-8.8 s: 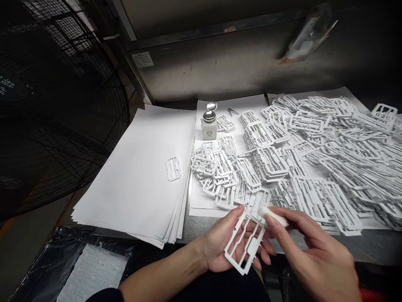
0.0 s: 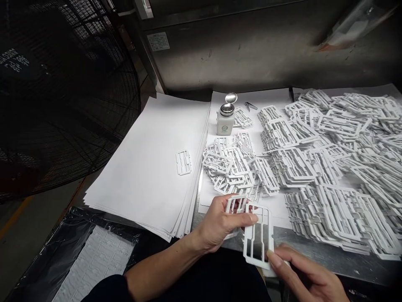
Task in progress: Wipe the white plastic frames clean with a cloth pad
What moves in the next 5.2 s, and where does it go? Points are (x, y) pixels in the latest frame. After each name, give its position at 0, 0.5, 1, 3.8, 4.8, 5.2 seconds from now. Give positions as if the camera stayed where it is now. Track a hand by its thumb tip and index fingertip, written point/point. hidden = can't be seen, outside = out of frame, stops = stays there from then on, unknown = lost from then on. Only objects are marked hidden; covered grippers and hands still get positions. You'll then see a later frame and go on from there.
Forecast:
thin stack of white plastic frames: (256, 233) (253, 232) (253, 234) (250, 236) (247, 228) (246, 218)
small white cloth pad: hidden hidden hidden (315, 238) (264, 213) (251, 246)
left hand: (262, 219)/(254, 214) (265, 224)/(253, 214) (263, 222)/(252, 212) (248, 212)/(265, 218) (246, 200)/(259, 211) (241, 193)/(260, 204)

